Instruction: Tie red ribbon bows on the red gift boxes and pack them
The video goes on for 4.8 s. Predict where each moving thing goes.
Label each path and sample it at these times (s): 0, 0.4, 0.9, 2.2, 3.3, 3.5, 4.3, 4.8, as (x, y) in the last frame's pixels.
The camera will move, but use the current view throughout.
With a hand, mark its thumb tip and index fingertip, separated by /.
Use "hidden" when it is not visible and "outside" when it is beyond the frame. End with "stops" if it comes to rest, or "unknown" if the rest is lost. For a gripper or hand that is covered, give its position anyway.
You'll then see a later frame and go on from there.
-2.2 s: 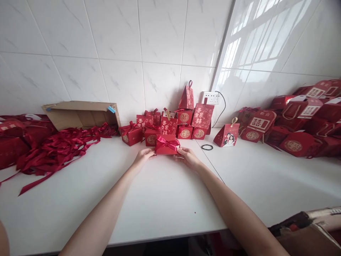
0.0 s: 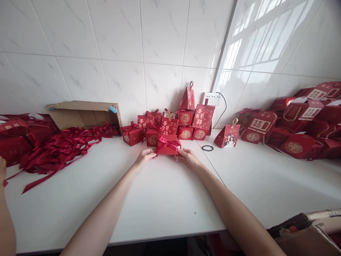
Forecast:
red gift box with ribbon bow and gold emblem: (168, 146) (168, 147) (168, 146) (168, 146) (168, 154) (168, 155) (169, 156) (165, 159)
left hand: (157, 154)/(154, 156) (157, 153)/(154, 155) (157, 153)/(155, 155) (154, 152)/(151, 152) (157, 155)/(154, 158) (155, 150)/(153, 153) (160, 149)/(157, 154) (161, 149)/(157, 142)
right hand: (177, 150)/(178, 153) (178, 149)/(179, 153) (178, 149)/(179, 153) (178, 150)/(179, 153) (178, 149)/(180, 154) (180, 147)/(184, 152) (181, 146)/(183, 146) (166, 162)/(161, 160)

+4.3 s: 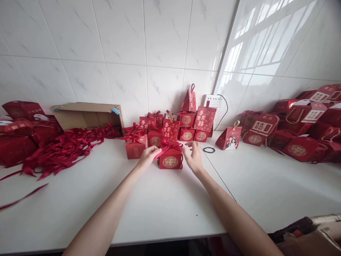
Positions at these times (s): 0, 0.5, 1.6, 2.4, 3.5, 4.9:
red gift box with ribbon bow and gold emblem: (170, 157) (167, 160) (166, 164) (169, 159) (170, 159) (169, 156)
left hand: (162, 150)/(159, 155) (163, 150)/(159, 143) (164, 154)/(163, 155) (164, 156)/(164, 157) (168, 160)/(169, 159) (162, 152)/(158, 157)
right hand: (183, 147)/(185, 147) (168, 163)/(163, 161) (160, 173)/(154, 173) (174, 156)/(180, 158) (174, 150)/(182, 157) (177, 151)/(180, 158)

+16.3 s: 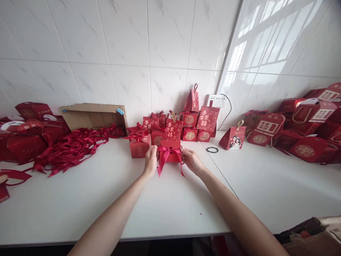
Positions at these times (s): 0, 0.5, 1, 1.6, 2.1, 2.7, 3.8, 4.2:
right hand: (180, 149)/(183, 154) (181, 149)/(183, 154) (180, 149)/(182, 154) (181, 148)/(182, 154) (182, 146)/(182, 154) (183, 146)/(182, 154) (176, 152)/(181, 152) (175, 160)/(181, 152)

